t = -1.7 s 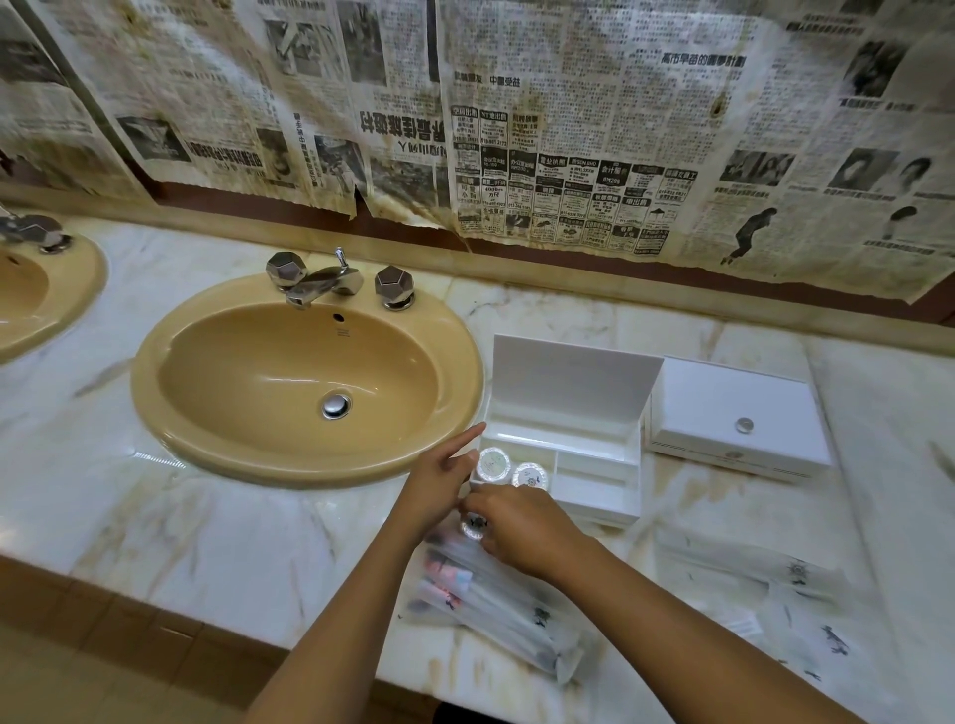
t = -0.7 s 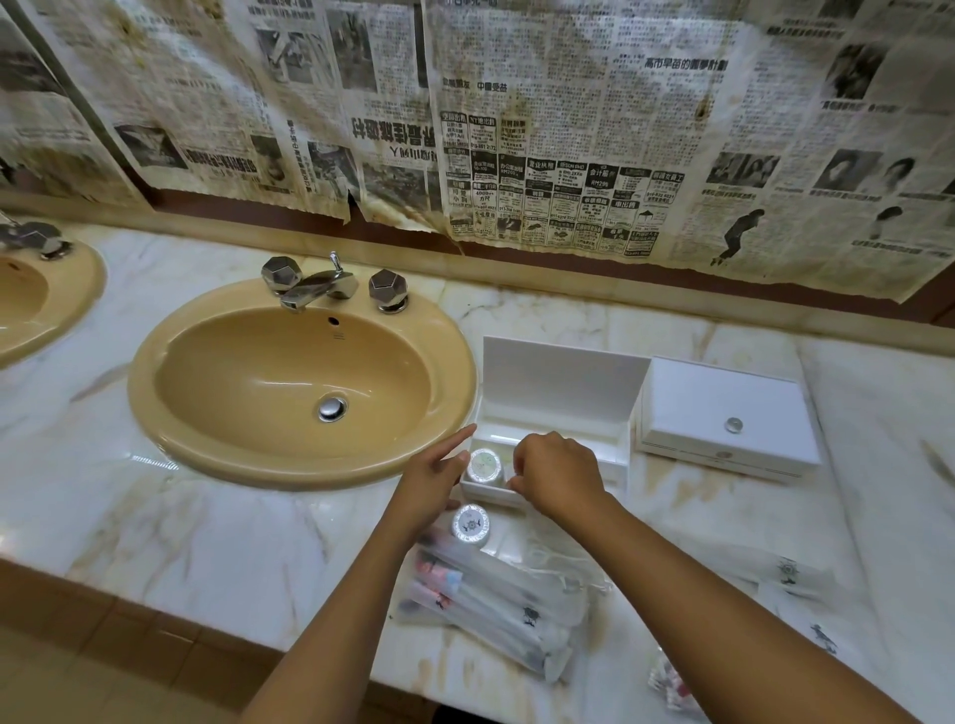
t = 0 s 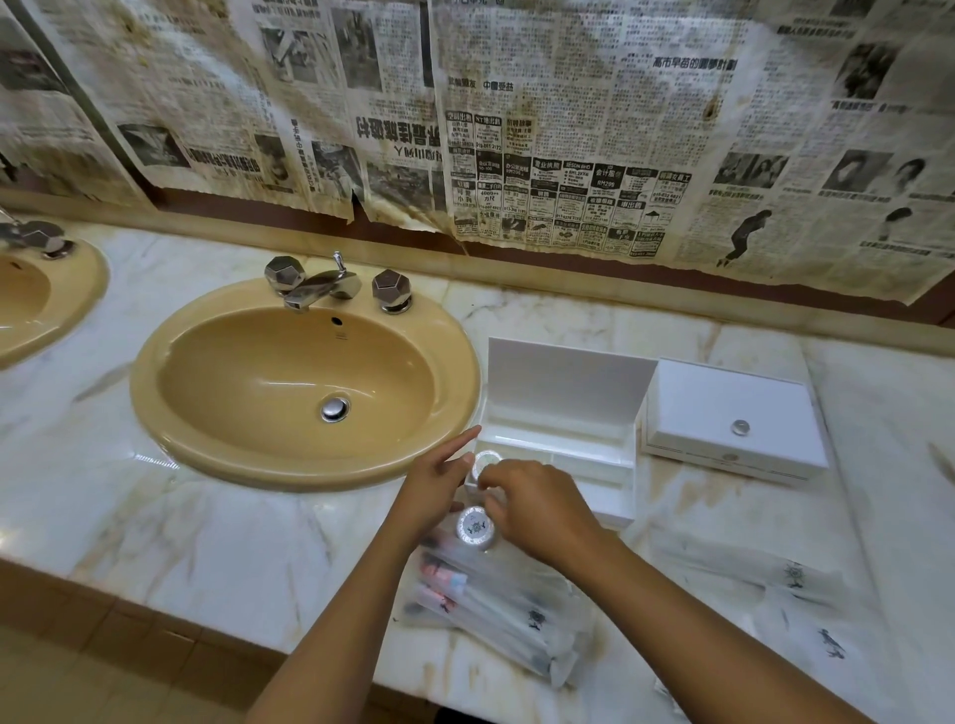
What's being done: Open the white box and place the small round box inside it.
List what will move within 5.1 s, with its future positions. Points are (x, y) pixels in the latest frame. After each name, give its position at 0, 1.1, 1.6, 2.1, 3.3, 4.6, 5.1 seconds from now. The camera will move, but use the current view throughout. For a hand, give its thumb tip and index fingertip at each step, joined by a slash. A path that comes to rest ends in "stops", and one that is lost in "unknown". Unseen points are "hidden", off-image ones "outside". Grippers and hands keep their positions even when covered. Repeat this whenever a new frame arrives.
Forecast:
small round white box: (476, 525) (505, 487) (513, 482) (520, 477) (528, 471) hidden hidden
small round white box: hidden (475, 528) (475, 528) (475, 528) (483, 506) (526, 472) (526, 472)
right hand: (487, 489)/(476, 483) (496, 495)/(496, 478) (514, 476)/(529, 477) (513, 470)/(535, 494) (487, 517)/(482, 508) (487, 514)/(474, 511) (484, 526)/(466, 528)

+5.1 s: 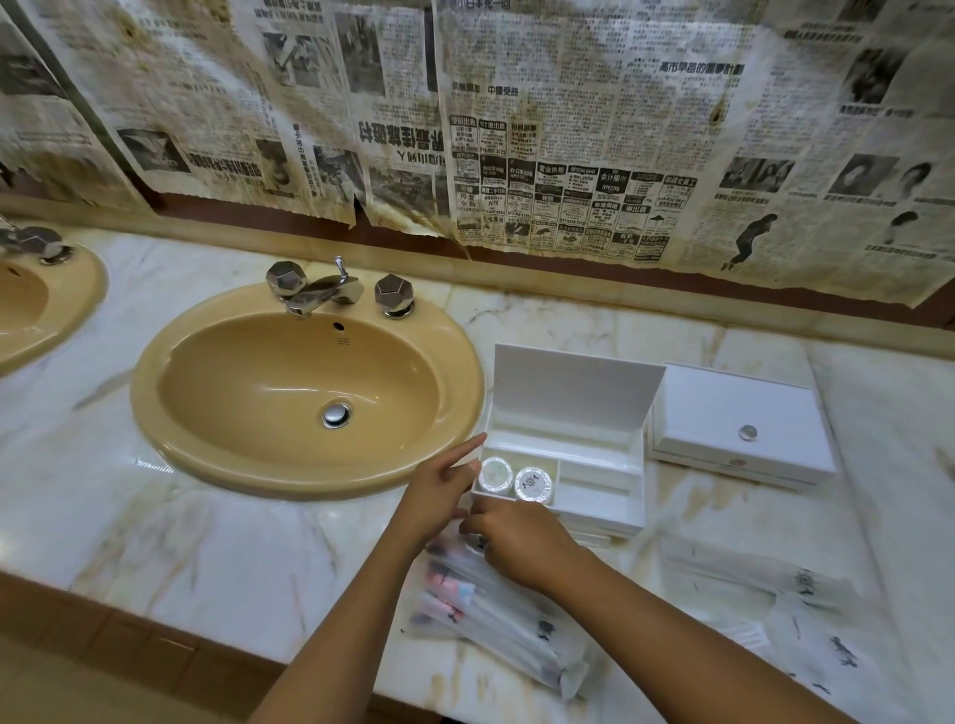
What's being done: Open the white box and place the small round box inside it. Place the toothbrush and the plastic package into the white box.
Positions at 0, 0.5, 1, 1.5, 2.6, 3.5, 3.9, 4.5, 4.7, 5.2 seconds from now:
small round white box: (476, 539) (490, 516) (529, 480) stops
wrapped toothbrush: hidden hidden hidden (503, 602) (531, 506) (555, 443) (558, 448) (580, 463) stops
right hand: (491, 534)/(473, 536) (495, 524)/(488, 514) (522, 484)/(526, 480) (499, 536)/(497, 518) (559, 490)/(534, 483) (571, 447)/(559, 450) (539, 447)/(533, 450) (479, 637)/(479, 561) (501, 623)/(480, 555) (502, 572)/(501, 556)

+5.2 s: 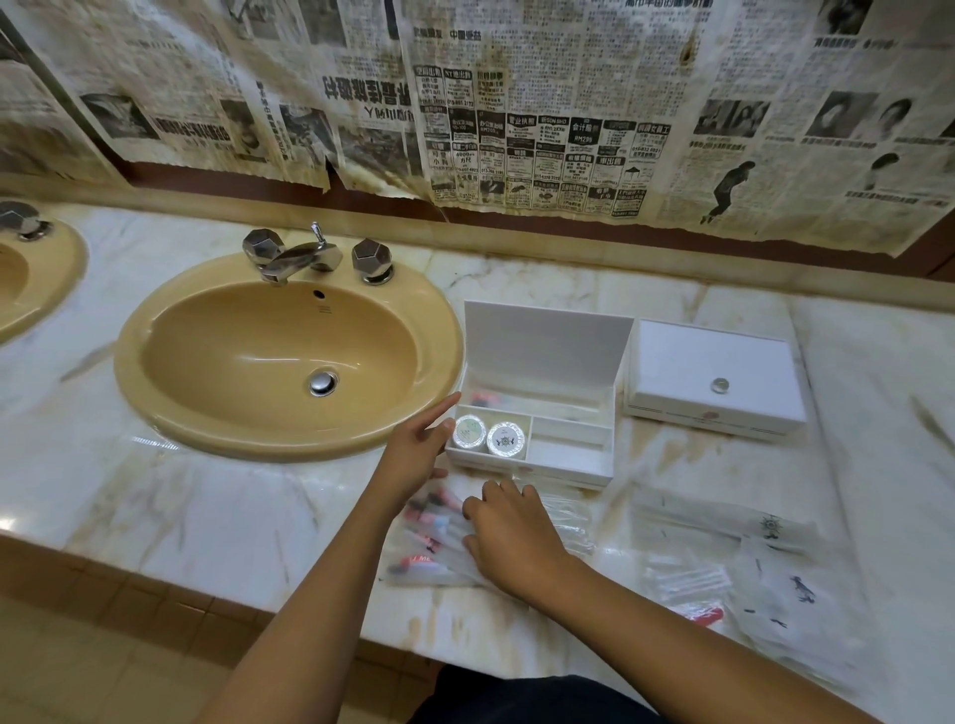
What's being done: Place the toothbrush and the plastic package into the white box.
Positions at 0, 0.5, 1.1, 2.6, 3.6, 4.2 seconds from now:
wrapped toothbrush: (460, 522) (466, 514) (508, 377) (519, 401) (519, 401) hidden
wrapped toothbrush: hidden (473, 565) (473, 565) (463, 558) (498, 458) (520, 397)
right hand: (474, 522)/(474, 508) (496, 502)/(481, 501) (547, 379)/(524, 375) (455, 520)/(466, 513) (538, 436)/(526, 439) (555, 393)/(540, 396)

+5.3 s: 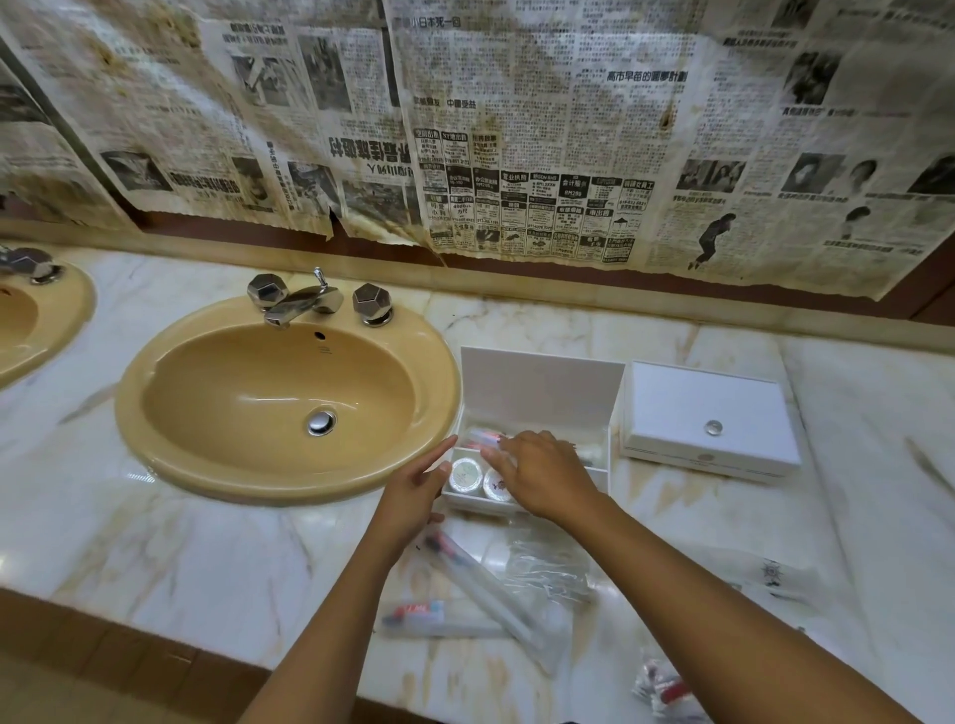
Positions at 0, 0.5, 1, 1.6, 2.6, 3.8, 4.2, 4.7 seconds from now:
wrapped toothbrush: (491, 596) (491, 596) (463, 582) (489, 483) (511, 441) (516, 443) (528, 447) (528, 447)
right hand: (487, 449)/(498, 442) (465, 554)/(473, 541) (496, 580)/(486, 587) (520, 464)/(518, 467) (540, 448)/(531, 455) (502, 449)/(522, 452) (469, 495)/(462, 491) (470, 606)/(463, 598)

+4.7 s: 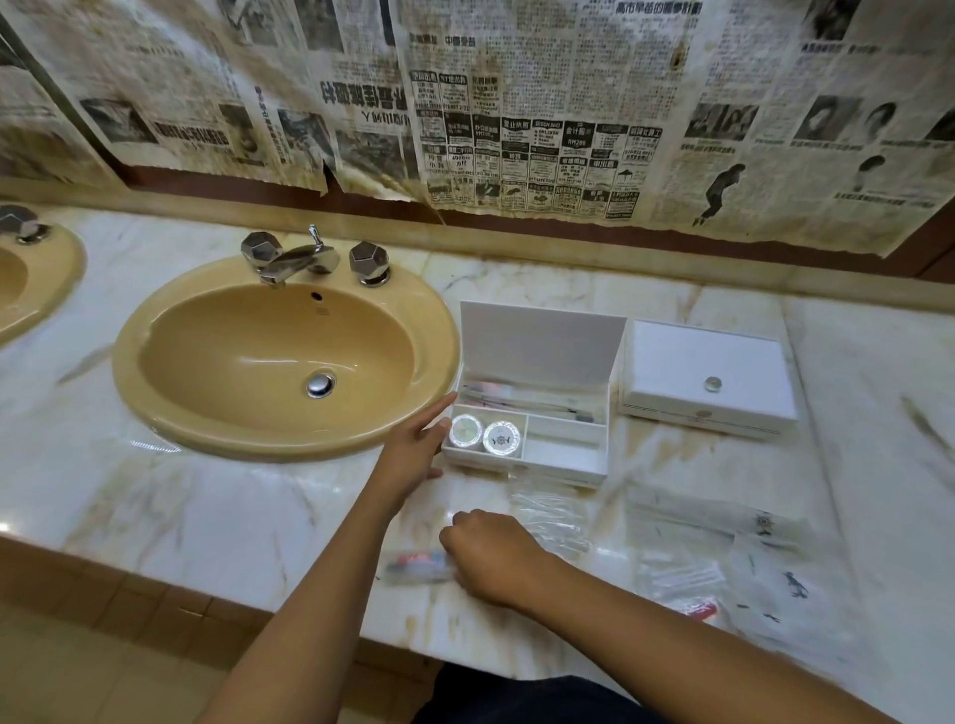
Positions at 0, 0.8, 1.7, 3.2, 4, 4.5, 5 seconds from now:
wrapped toothbrush: (445, 567) (502, 382) (516, 392) (532, 395) stops
small clear plastic package: hidden (545, 511) (545, 511) (519, 509) (537, 427) (543, 441) (538, 443)
right hand: (471, 552)/(463, 545) (522, 388)/(525, 392) (506, 393)/(533, 404) (537, 520)/(526, 519) (535, 437)/(527, 446) (578, 439)/(568, 445) (562, 435)/(565, 451)

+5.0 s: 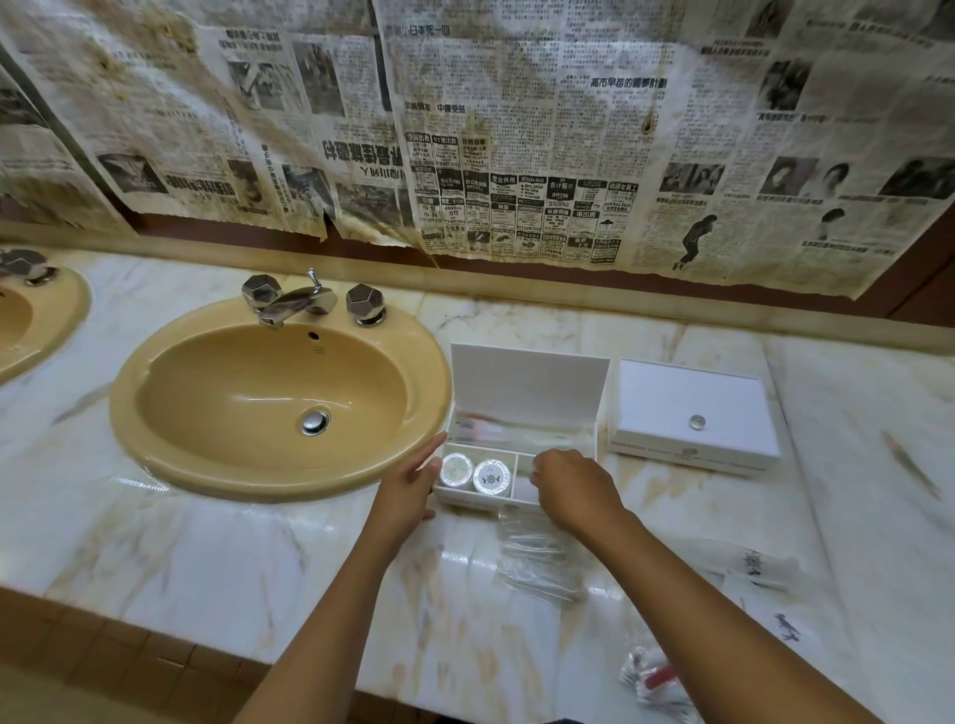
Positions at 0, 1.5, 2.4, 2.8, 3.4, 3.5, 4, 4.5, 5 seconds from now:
small clear plastic package: (527, 482) (526, 483) (529, 483) (526, 485) (552, 489) stops
right hand: (550, 474)/(554, 491) (547, 474)/(550, 491) (548, 464)/(536, 454) (561, 494)/(553, 506) (519, 520)/(519, 519) (531, 536)/(527, 532) (497, 528)/(497, 529) (508, 537)/(486, 507) (509, 559)/(515, 559)

